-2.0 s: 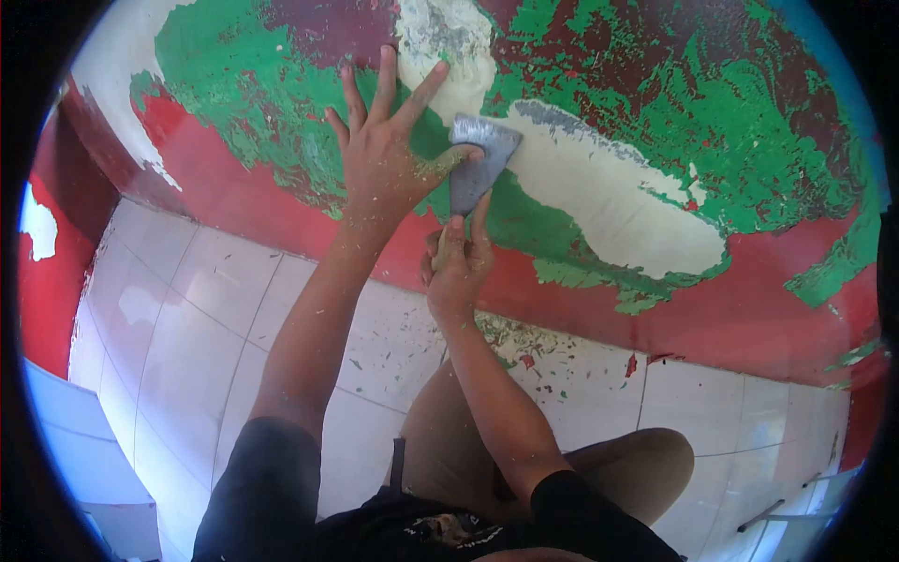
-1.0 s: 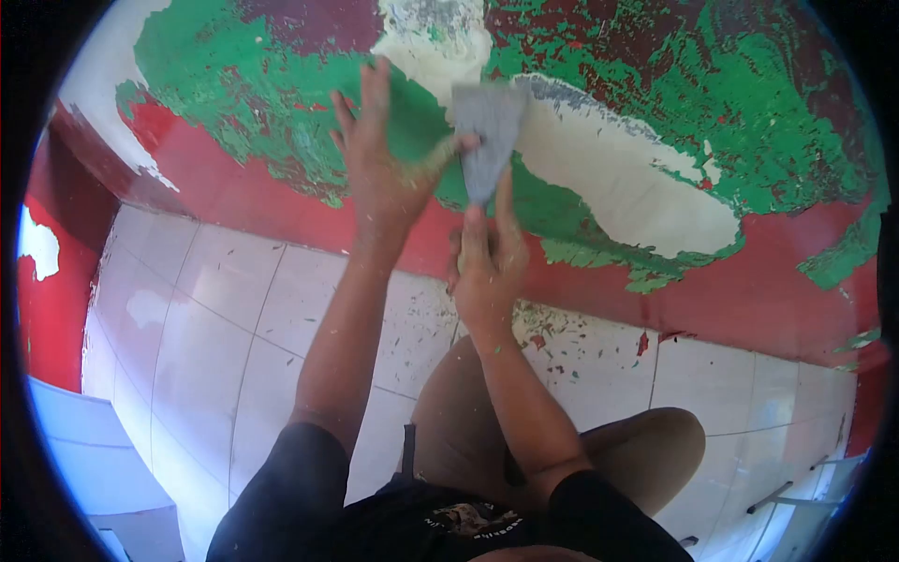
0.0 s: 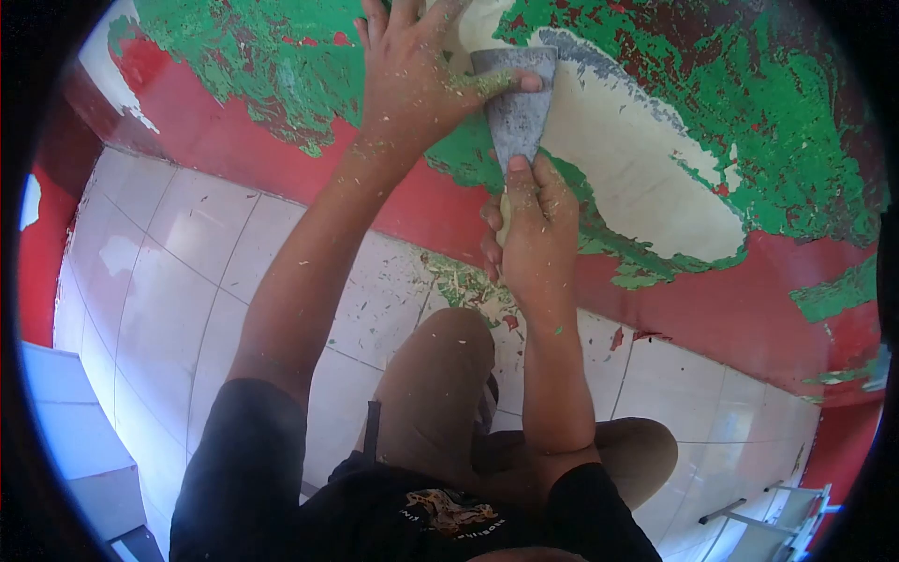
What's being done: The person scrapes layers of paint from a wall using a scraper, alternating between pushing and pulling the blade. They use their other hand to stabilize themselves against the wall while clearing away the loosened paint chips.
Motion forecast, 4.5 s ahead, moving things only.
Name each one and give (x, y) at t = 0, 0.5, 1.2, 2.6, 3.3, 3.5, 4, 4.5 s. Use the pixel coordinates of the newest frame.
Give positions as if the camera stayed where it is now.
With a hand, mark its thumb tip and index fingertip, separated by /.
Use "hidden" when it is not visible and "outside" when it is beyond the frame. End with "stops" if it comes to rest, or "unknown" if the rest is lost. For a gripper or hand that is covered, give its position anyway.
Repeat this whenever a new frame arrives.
metal paint scraper with pale handle: (515, 124) (522, 144) (493, 132) (497, 108) (538, 130) (539, 120) (513, 131) (466, 62)
left hand: (537, 88)/outside (537, 100)/outside (515, 87)/outside (500, 78)/outside unknown
right hand: (520, 154)/(494, 165) (521, 198)/(531, 154) (487, 197)/(508, 163) (502, 174)/(523, 127) (540, 195)/(557, 159) (553, 176)/(568, 140) (510, 197)/(531, 158) (495, 115)/(510, 75)

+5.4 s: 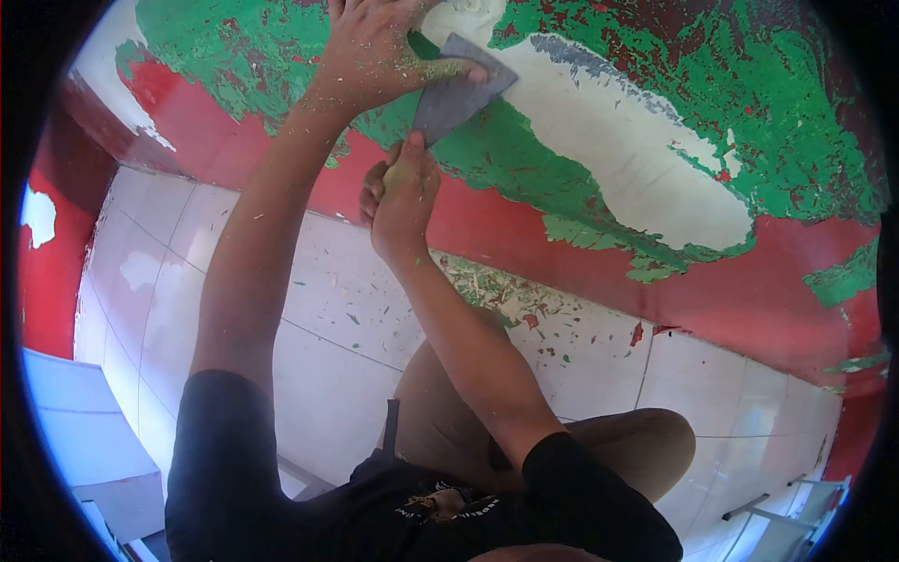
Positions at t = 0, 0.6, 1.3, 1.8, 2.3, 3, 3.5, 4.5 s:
metal paint scraper with pale handle: (449, 103) (451, 97) (458, 115) (474, 104) (489, 75) (500, 84) (514, 117) (517, 137)
left hand: (480, 81)/outside (490, 77)/outside (487, 93)/outside (500, 78)/outside (496, 86)/outside (507, 93)/outside (514, 99)/outside (514, 88)/outside
right hand: (423, 128)/(396, 159) (432, 127)/(389, 158) (439, 143)/(403, 177) (456, 131)/(430, 177) (464, 112)/(430, 156) (476, 110)/(441, 147) (513, 152)/(498, 166) (516, 189)/(541, 148)

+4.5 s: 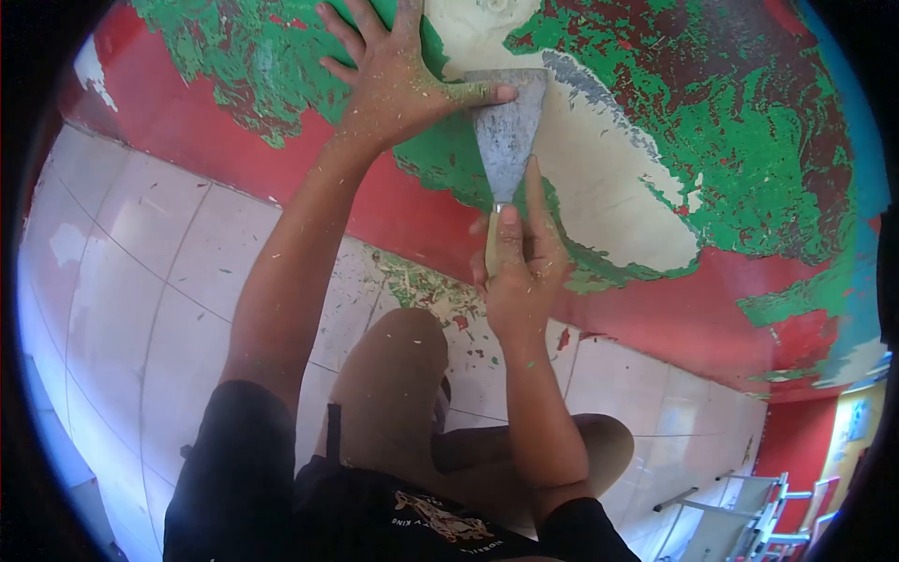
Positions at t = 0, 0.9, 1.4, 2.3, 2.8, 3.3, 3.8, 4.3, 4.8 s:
metal paint scraper with pale handle: (506, 149) (539, 145) (552, 143) (531, 120) (539, 117) (498, 148) (494, 105) (495, 136) (488, 140)
left hand: (510, 97)/outside (530, 91)/outside (529, 95)/outside (506, 87)/outside (524, 77)/outside unknown
right hand: (499, 203)/(522, 162) (563, 204)/(565, 168) (583, 214)/(584, 189) (557, 187)/(553, 168) (565, 165)/(563, 151) (501, 209)/(506, 184) (506, 165)/(506, 145) (502, 195)/(498, 171) (487, 202)/(484, 174)

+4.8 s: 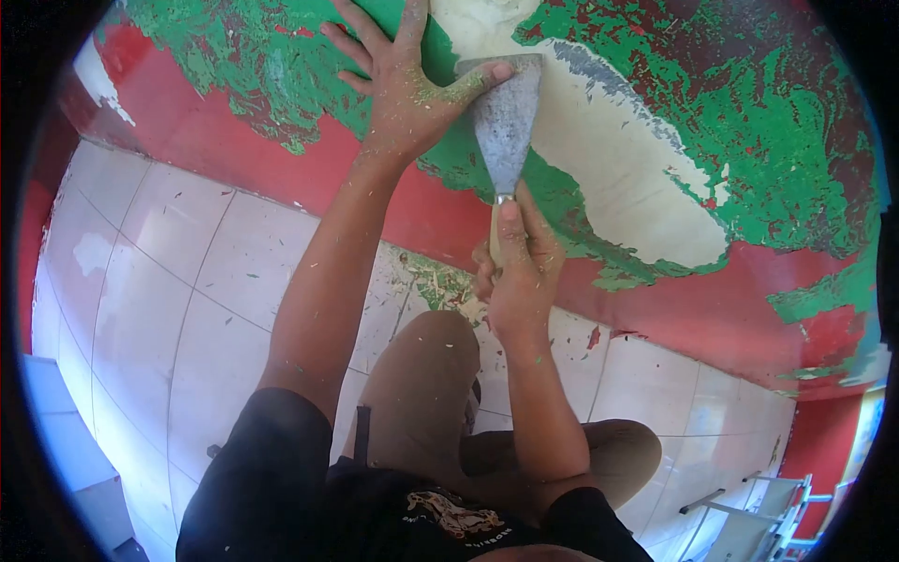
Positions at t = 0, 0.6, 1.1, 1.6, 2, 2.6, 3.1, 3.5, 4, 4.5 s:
metal paint scraper with pale handle: (504, 138) (519, 137) (537, 146) (530, 139) (501, 146) (466, 96) (468, 90) (468, 90) (485, 100) (488, 93)
left hand: (517, 74)/outside (521, 72)/outside (534, 91)/outside (523, 83)/outside (509, 86)/outside (496, 76)/outside (495, 72)/outside (494, 60)/outside (499, 74)/outside (503, 77)/outside
right hand: (506, 202)/(504, 173) (525, 198)/(525, 174) (549, 212)/(542, 189) (542, 205)/(532, 180) (491, 204)/(478, 192) (433, 130)/(392, 156) (437, 114)/(385, 175) (437, 106)/(383, 169) (468, 121)/(428, 192) (470, 112)/(424, 179)

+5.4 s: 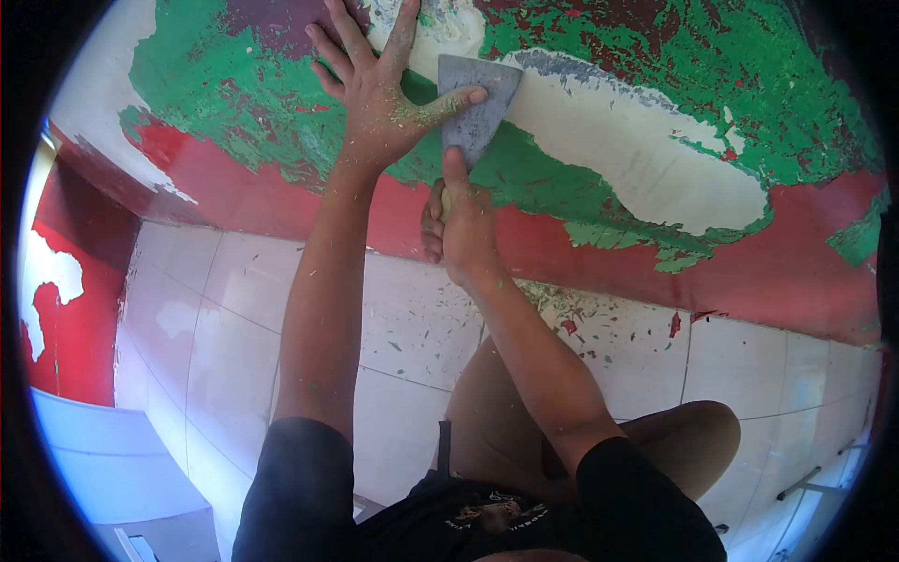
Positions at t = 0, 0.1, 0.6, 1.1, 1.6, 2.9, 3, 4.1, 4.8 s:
metal paint scraper with pale handle: (469, 124) (461, 141) (464, 187) (519, 161) (514, 149) (515, 145) (516, 144) (523, 117) (485, 145)
left hand: (479, 107)/outside (485, 109)/outside (482, 113)/(413, 3) (494, 125)/(415, 17) unknown
right hand: (459, 147)/(446, 215) (447, 161)/(434, 226) (455, 218)/(442, 265) (518, 235)/(521, 220) (521, 215)/(541, 178) (528, 207)/(545, 169) (531, 207)/(548, 172) (574, 177)/(569, 145) (478, 200)/(461, 204)

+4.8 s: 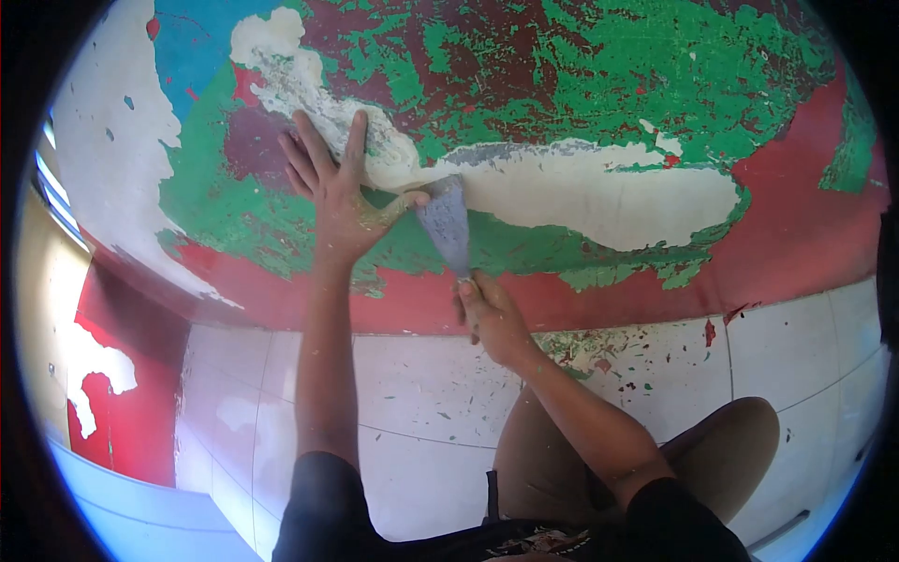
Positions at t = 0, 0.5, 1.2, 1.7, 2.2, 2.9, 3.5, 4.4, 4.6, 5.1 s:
metal paint scraper with pale handle: (449, 236) (402, 232) (422, 217) (451, 260) (476, 289) (462, 259) (465, 232) (435, 201) (452, 213) (469, 230)
right hand: (458, 281)/(450, 286) (383, 261)/(371, 292) (410, 245)/(398, 283) (448, 293)/(449, 326) (481, 323)/(490, 352) (480, 307)/(473, 295) (499, 281)/(509, 231) (482, 242)/(479, 215) (481, 269)/(481, 238) (503, 282)/(503, 252)

